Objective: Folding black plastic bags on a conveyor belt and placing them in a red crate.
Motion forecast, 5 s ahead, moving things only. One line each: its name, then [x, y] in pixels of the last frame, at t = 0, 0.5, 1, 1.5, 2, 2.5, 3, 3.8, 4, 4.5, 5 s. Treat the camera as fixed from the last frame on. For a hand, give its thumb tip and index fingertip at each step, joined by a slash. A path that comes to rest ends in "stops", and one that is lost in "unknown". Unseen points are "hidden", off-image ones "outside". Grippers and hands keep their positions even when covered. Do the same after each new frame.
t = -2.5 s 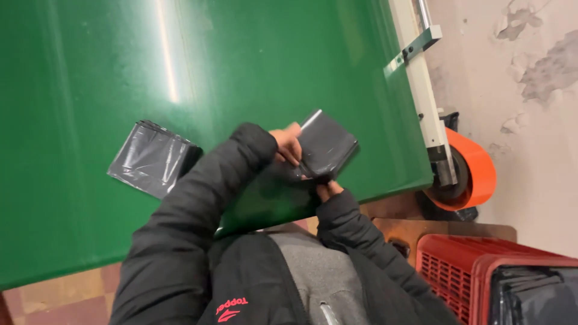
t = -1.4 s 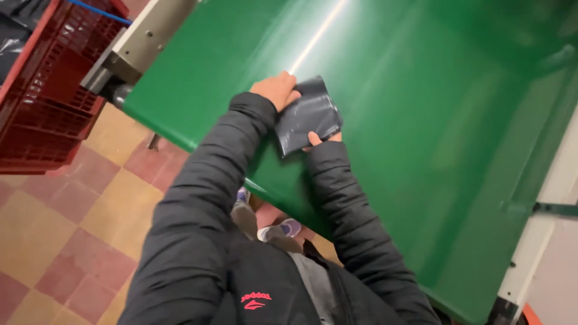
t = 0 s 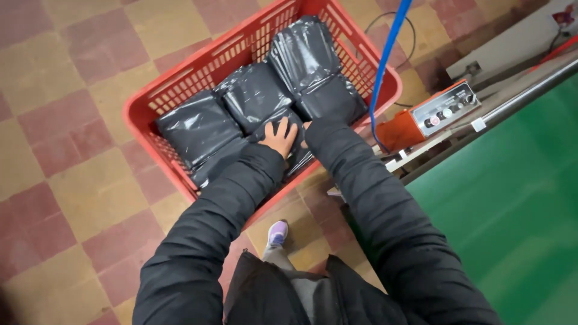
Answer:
black plastic bag: [284, 140] [283, 136] [320, 123] [320, 123] [320, 123] [320, 123] [320, 123] [320, 123] [320, 123] [320, 123] hidden
black plastic bag: hidden outside outside [526, 233] [555, 269] outside [521, 282] outside outside outside outside
left hand: [287, 156]/[297, 124] [291, 155]/[298, 116] [490, 276]/[509, 257] [489, 255]/[502, 230] [427, 285]/[450, 273] [553, 293]/[556, 284] [525, 213]/[526, 205] [533, 220]/[541, 251] [532, 228]/[524, 241] [527, 304]/[557, 292] [489, 300]/[491, 292]
right hand: [303, 143]/[308, 133] [390, 232]/[398, 222] [448, 308]/[479, 303] [457, 308]/[494, 299] outside outside [571, 283]/outside outside outside [537, 295]/[571, 285] [494, 319]/[521, 305]

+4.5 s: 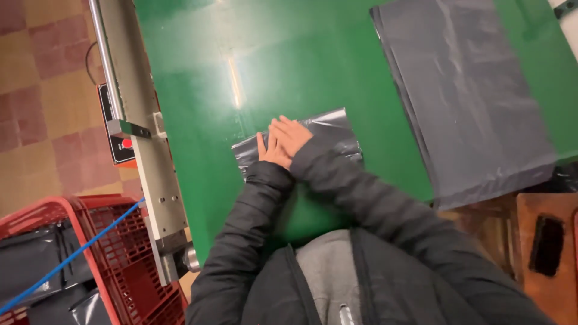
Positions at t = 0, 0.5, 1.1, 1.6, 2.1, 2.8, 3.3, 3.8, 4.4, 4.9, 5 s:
black plastic bag: [303, 143] [307, 147] [311, 170] [292, 182] stops
black plastic bag: [465, 97] [465, 97] [465, 97] [478, 139] [432, 149] [402, 125] [413, 128] [424, 136] [412, 165] [403, 177] [355, 180]
left hand: [298, 157]/[293, 129] [279, 193]/[275, 187] [287, 163]/[276, 169] [426, 244]/[467, 225] [410, 218]/[414, 207] [359, 102]/[345, 96] [328, 119]/[356, 116] [377, 176]/[375, 172] [387, 155]/[373, 156] [380, 186]/[369, 180] [336, 194]/[326, 191]
right hand: [282, 155]/[276, 127] [301, 193]/[289, 169] [332, 190]/[332, 190] [454, 245]/[446, 240] [540, 186]/[531, 177] [426, 82]/[432, 64] [461, 134]/[457, 129] [413, 173]/[408, 164] [423, 185]/[426, 185] [408, 178]/[408, 163] [368, 179]/[368, 160]

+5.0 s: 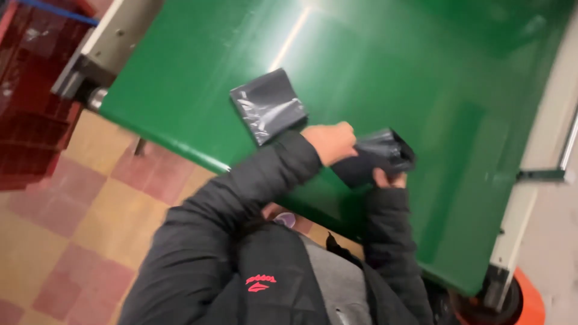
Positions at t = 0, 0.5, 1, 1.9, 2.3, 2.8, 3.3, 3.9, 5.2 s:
black plastic bag: [375, 158] [267, 103] [214, 111] outside outside outside stops
black plastic bag: hidden hidden hidden hidden outside outside [258, 54] [277, 94] [337, 110]
left hand: [353, 155]/[345, 147] [254, 88]/[247, 80] [176, 115]/[174, 103] outside [22, 147]/outside [55, 120]/[43, 84] [246, 160]/[253, 112] [197, 161]/[200, 155] [320, 61]/[318, 50]
right hand: [376, 173]/[389, 157] [275, 120]/[286, 105] [240, 104]/[240, 90] [2, 103]/[7, 99] outside [191, 204]/[198, 187] [252, 178]/[274, 151] [277, 199]/[272, 189] [370, 94]/[384, 84]

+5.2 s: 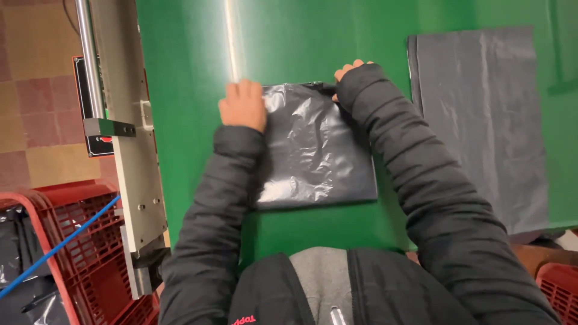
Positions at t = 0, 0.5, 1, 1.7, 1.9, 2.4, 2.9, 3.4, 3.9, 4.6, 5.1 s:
black plastic bag: [312, 144] [304, 163] [313, 187] [351, 191] [368, 196] [406, 208] stops
black plastic bag: [479, 126] [479, 126] [479, 126] [479, 126] [479, 126] [505, 162] [477, 168] [443, 166] [439, 151] [472, 172] [503, 175]
left hand: [268, 102]/[261, 94] [224, 129]/[266, 124] [271, 214]/[267, 200] [316, 173]/[306, 173] [332, 182]/[318, 177] [477, 263]/[501, 262] [483, 218]/[482, 210] [407, 129]/[398, 120] [412, 136]/[425, 142] [445, 203]/[447, 181] [504, 215]/[497, 214]
right hand: [335, 97]/[343, 80] [351, 156]/[348, 153] [350, 186]/[347, 183] [353, 198]/[348, 191] [364, 214]/[364, 215] [526, 270]/[514, 260] outside [503, 117]/[519, 95] [488, 114]/[494, 104] [523, 200]/[522, 195] [480, 228]/[472, 214]

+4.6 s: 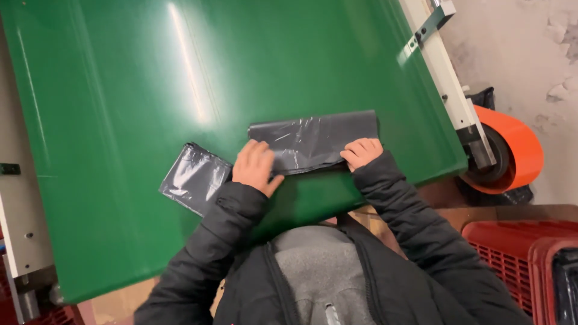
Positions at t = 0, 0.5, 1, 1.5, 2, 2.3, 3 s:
black plastic bag: [313, 142] [347, 142] [337, 149] [262, 162] [185, 179] [212, 183] outside
left hand: [279, 174]/[269, 151] [334, 176]/[335, 176] [322, 141]/[306, 138] [234, 167]/[219, 160] [156, 178]/[142, 174] [159, 207]/[153, 199] outside
right hand: [348, 158]/[343, 154] [335, 195]/[325, 183] [353, 170]/[355, 168] [284, 166]/[282, 151] [194, 189]/[201, 165] [208, 192]/[196, 157] outside

